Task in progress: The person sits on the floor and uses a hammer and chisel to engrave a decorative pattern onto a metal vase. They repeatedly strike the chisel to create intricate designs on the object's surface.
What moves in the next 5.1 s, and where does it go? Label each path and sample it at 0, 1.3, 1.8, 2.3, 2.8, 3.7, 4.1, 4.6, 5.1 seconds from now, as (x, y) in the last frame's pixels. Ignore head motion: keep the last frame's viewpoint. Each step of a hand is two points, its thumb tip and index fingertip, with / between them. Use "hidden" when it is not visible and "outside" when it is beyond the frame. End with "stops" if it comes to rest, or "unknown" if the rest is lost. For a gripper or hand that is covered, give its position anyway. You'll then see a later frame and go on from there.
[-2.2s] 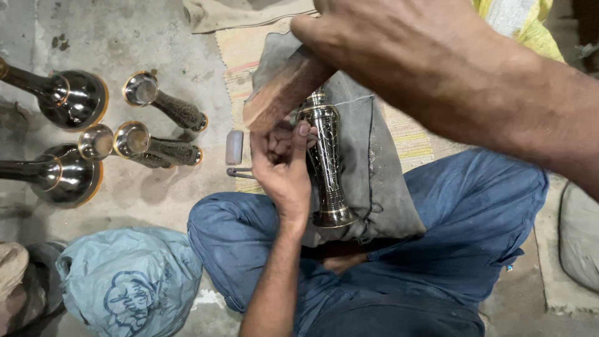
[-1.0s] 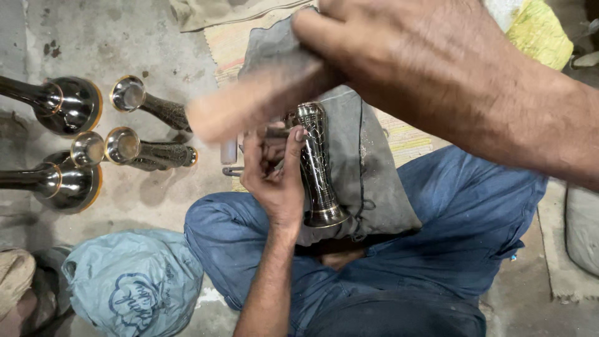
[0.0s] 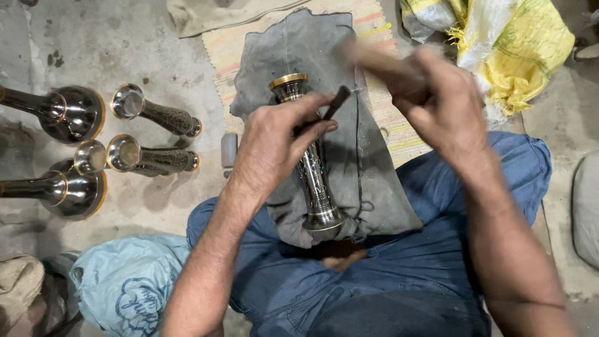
wooden block mallet: (393, 71) (421, 105) (308, 62) (256, 85) (299, 88) (271, 56) (316, 52) (398, 91) (440, 132)
small metal chisel: (332, 108) (280, 111) (277, 119) (274, 136) (236, 150) (269, 135) (292, 117) (323, 121) (342, 147)
left hand: (334, 126)/(328, 98) (300, 126)/(291, 99) (295, 130)/(282, 115) (294, 138)/(278, 140) (248, 149)/(233, 141) (288, 136)/(271, 135) (305, 133)/(288, 110) (324, 143)/(323, 109) (327, 158)/(348, 134)
right hand: (394, 92)/(405, 71) (403, 108)/(422, 98) (336, 47)/(329, 25) (302, 57)/(286, 44) (298, 129)/(311, 66) (292, 61)/(293, 34) (349, 59)/(348, 34) (399, 90)/(416, 80) (415, 112)/(432, 115)

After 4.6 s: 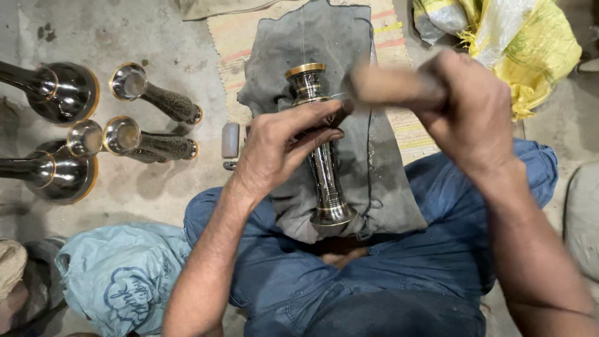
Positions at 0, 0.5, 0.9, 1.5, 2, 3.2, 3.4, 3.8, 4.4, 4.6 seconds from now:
wooden block mallet: (412, 90) (449, 133) (458, 178) (406, 120) (417, 156) (322, 67) (312, 69) (366, 55) (458, 100) (453, 144)
small metal chisel: (337, 114) (353, 142) (348, 179) (341, 120) (362, 156) (285, 129) (288, 126) (310, 105) (357, 126) (359, 142)
left hand: (336, 137)/(338, 102) (336, 153)/(360, 129) (321, 178)/(353, 165) (337, 138)/(341, 103) (338, 158)/(360, 147) (302, 134)/(284, 127) (304, 134)/(287, 123) (320, 130)/(306, 101) (351, 145)/(360, 115) (348, 155)/(365, 131)
right hand: (412, 89)/(431, 79) (425, 113)/(442, 116) (436, 119)/(461, 130) (405, 132)/(413, 98) (412, 121)/(430, 128) (354, 48)/(361, 30) (353, 49)/(361, 38) (386, 57)/(406, 39) (412, 116)/(423, 112) (409, 116)/(418, 125)

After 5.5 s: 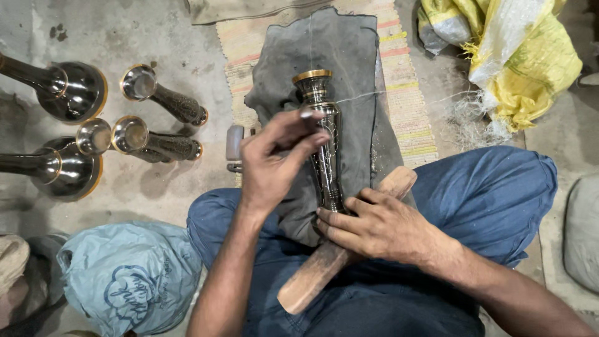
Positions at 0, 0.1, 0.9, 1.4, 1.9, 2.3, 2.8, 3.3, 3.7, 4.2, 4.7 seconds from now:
wooden block mallet: (344, 243) (343, 246) (420, 150) (411, 111) (380, 80) (355, 68) (297, 99) (357, 76) (394, 85) (422, 117) (412, 108)
small metal chisel: (313, 120) (327, 118) (355, 146) (339, 130) (315, 117) (299, 118) (290, 139) (299, 132) (341, 122) (354, 128) (358, 119)
left hand: (318, 139)/(313, 113) (329, 139)/(326, 111) (348, 156)/(365, 134) (339, 146)/(341, 119) (321, 131)/(312, 107) (310, 131)/(299, 115) (309, 137)/(301, 146) (319, 132)/(304, 128) (342, 138)/(337, 110) (347, 147)/(351, 118) (351, 138)/(361, 109)
right hand: (348, 239)/(322, 222) (353, 238)/(325, 222) (433, 128)/(449, 128) (425, 105)/(450, 88) (403, 81)/(413, 58) (379, 59)/(384, 39) (332, 58)/(338, 46) (398, 56)/(398, 45) (418, 88)/(429, 72) (413, 121)/(422, 111) (402, 115)/(421, 104)

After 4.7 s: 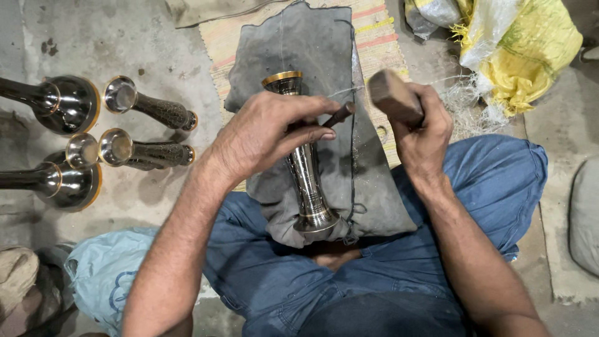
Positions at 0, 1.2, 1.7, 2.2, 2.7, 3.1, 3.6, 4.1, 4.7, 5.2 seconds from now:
wooden block mallet: (398, 100) (352, 44) (316, 58) (314, 103) (334, 63) (405, 49) (387, 106) (420, 98) (401, 118) (376, 65)
small metal chisel: (335, 118) (285, 117) (270, 133) (279, 126) (287, 118) (325, 104) (332, 120) (345, 120) (342, 126) (301, 106)
left hand: (330, 138)/(338, 107) (298, 129)/(282, 110) (291, 135)/(274, 131) (291, 145)/(278, 140) (304, 132)/(288, 122) (328, 124)/(318, 96) (334, 137)/(335, 103) (337, 137)/(344, 112) (331, 140)/(342, 117) (309, 122)/(296, 90)
right hand: (388, 108)/(406, 95) (371, 67)/(382, 43) (338, 43)/(348, 31) (341, 65)/(354, 58) (362, 55)/(379, 47) (398, 89)/(408, 76) (391, 115)/(405, 103) (396, 105)/(417, 95) (400, 99)/(417, 94) (391, 69)/(400, 45)

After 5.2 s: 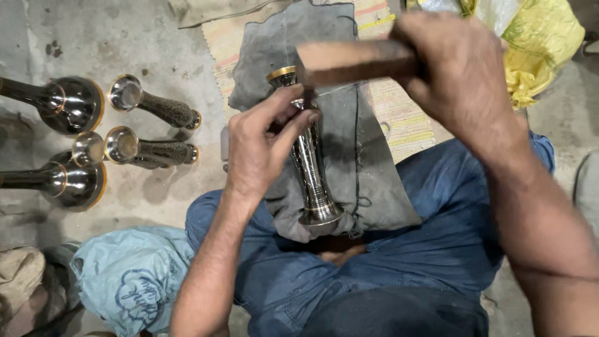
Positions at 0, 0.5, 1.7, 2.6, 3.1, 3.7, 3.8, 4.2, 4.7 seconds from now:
wooden block mallet: (379, 60) hidden (332, 74) (392, 67) (397, 90) (404, 105) (406, 103) (420, 49) (320, 52)
small metal chisel: (305, 101) (282, 105) hidden (331, 95) (338, 95) (346, 113) (346, 112) (319, 92) (278, 106)
left hand: (313, 117)/(301, 86) (299, 124)/(280, 109) (298, 127)/(284, 121) (332, 114)/(324, 91) (333, 118)/(338, 88) (337, 127)/(349, 104) (336, 126)/(347, 103) (322, 112)/(316, 79) (293, 114)/(278, 106)

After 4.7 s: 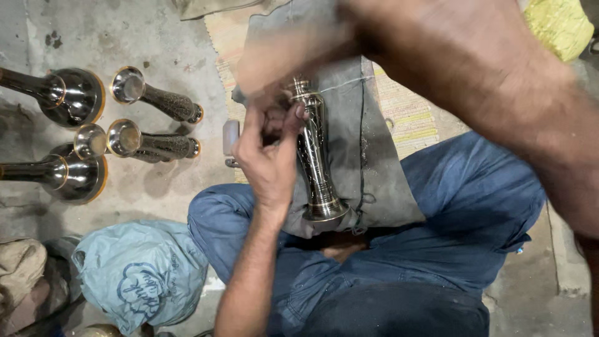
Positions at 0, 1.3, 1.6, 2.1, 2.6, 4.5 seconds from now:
wooden block mallet: (328, 45) (314, 62) (354, 48) (374, 31) (399, 68) (283, 62)
small metal chisel: (284, 100) (282, 113) (292, 105) (309, 90) (334, 82) (274, 111)
left hand: (298, 108)/(283, 100) (297, 117)/(282, 115) (305, 107)/(289, 102) (318, 106)/(304, 89) (330, 105)/(334, 68) (288, 112)/(276, 105)
right hand: (371, 33)/(373, 13) (371, 17)/(381, 20) (393, 13)/(389, 1) (394, 42)/(405, 17) (396, 83)/(413, 66) (327, 13)/outside

